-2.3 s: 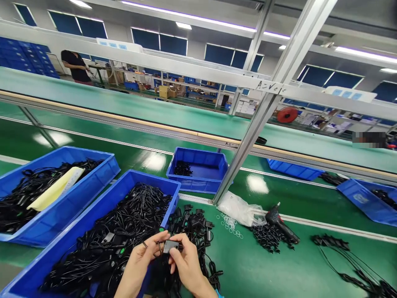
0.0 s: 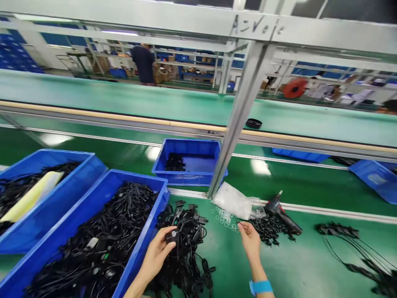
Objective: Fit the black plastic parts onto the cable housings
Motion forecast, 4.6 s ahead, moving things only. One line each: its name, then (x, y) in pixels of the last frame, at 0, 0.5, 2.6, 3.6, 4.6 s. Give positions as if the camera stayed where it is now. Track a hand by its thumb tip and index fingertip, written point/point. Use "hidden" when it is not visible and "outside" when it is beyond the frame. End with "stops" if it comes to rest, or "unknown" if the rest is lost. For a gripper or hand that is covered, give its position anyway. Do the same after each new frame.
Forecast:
black housing with cable: (172, 237) (171, 253) hidden hidden hidden
black housing with cable: hidden hidden (101, 248) (106, 285) (128, 271)
small black plastic part: (239, 223) (177, 251) hidden hidden hidden
small black plastic part: hidden hidden (205, 251) (113, 284) (139, 267)
left hand: (175, 241)/(176, 229) (174, 261)/(177, 244) (114, 261)/(111, 258) (117, 293)/(123, 263) (133, 280)/(137, 256)
right hand: (239, 225)/(238, 226) (182, 253)/(177, 255) (204, 249)/(208, 245) (121, 288)/(113, 291) (138, 257)/(149, 271)

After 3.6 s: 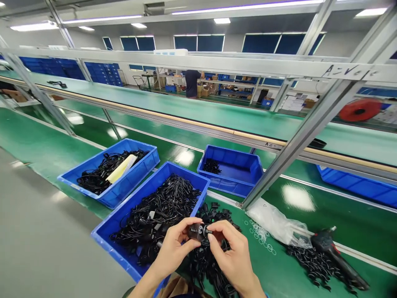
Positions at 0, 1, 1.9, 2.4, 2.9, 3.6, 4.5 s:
black housing with cable: (197, 232) (203, 232) (239, 263) hidden hidden hidden hidden
black housing with cable: hidden hidden hidden (178, 214) (196, 228) (221, 247) (220, 251)
small black plastic part: hidden hidden hidden hidden (289, 250) (239, 256) hidden
left hand: (200, 242)/(202, 224) (205, 241)/(207, 225) (164, 235)/(169, 230) (194, 236)/(189, 207) unknown
right hand: (212, 236)/(207, 235) (213, 223)/(216, 238) (245, 261)/(235, 249) (226, 222)/(229, 214) (287, 250)/(288, 249) (243, 258)/(241, 257) (228, 250)/(229, 262)

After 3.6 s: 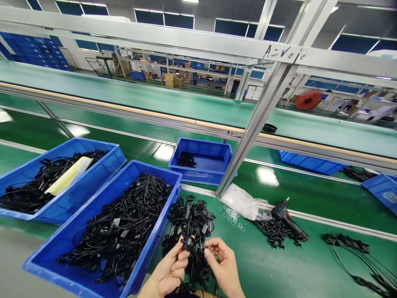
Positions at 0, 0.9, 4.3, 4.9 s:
small black plastic part: hidden hidden (232, 242) (151, 260)
left hand: (184, 238)/(183, 249) (183, 242)/(181, 256) (136, 257)/(140, 243) (142, 269)/(153, 245)
right hand: (207, 248)/(206, 247) (192, 245)/(195, 256) (234, 241)/(235, 239) (160, 262)/(153, 261)

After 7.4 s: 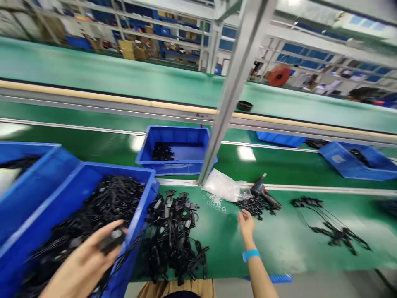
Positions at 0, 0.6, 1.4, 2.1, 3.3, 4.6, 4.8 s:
black housing with cable: (112, 241) (120, 275) (115, 283) (132, 279) (176, 211) hidden hidden
small black plastic part: (242, 214) (132, 268) (123, 279) hidden hidden hidden hidden
left hand: (119, 247)/(122, 223) (118, 289)/(130, 259) (117, 296)/(129, 264) (136, 293)/(137, 267) unknown
right hand: (238, 208)/(239, 212) (138, 266)/(133, 265) (131, 278)/(126, 282) (144, 268)/(152, 278) (181, 206)/(182, 205) (236, 207)/(237, 203) (236, 205)/(237, 202)

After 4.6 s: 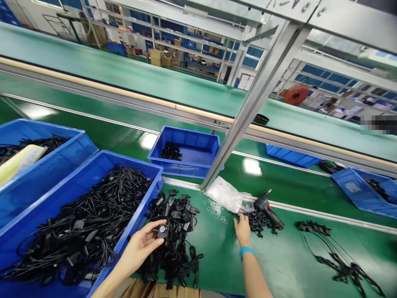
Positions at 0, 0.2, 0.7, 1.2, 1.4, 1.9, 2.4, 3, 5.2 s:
black housing with cable: (161, 231) (160, 234) (163, 238) (157, 244) (157, 242) (155, 244) (156, 243) (156, 245) hidden
small black plastic part: hidden hidden (192, 233) (165, 241) (165, 240) (163, 239) (162, 240) hidden hidden
left hand: (164, 239)/(166, 223) (163, 241)/(165, 225) (167, 248)/(170, 231) (163, 253)/(168, 233) stops
right hand: (237, 219)/(239, 216) (238, 217)/(239, 215) (198, 232)/(198, 230) (170, 243)/(165, 244) (167, 243)/(164, 244) (166, 239)/(168, 243) (166, 243)/(163, 243) (161, 241)/(170, 248) (240, 227)/(243, 228)

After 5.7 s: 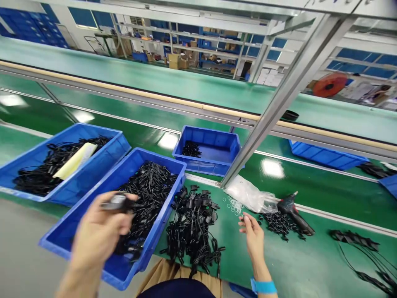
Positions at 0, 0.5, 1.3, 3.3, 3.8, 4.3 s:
black housing with cable: (117, 204) (187, 238) (183, 244) hidden hidden hidden
small black plastic part: (242, 216) (194, 239) (190, 246) hidden hidden hidden
left hand: (142, 218)/(134, 200) (190, 250)/(190, 233) (185, 253)/(188, 237) (131, 190)/(128, 186) (137, 185)/(132, 183) (107, 172)/(97, 169)
right hand: (246, 217)/(244, 216) (198, 245)/(192, 234) (196, 249)/(190, 250) unknown

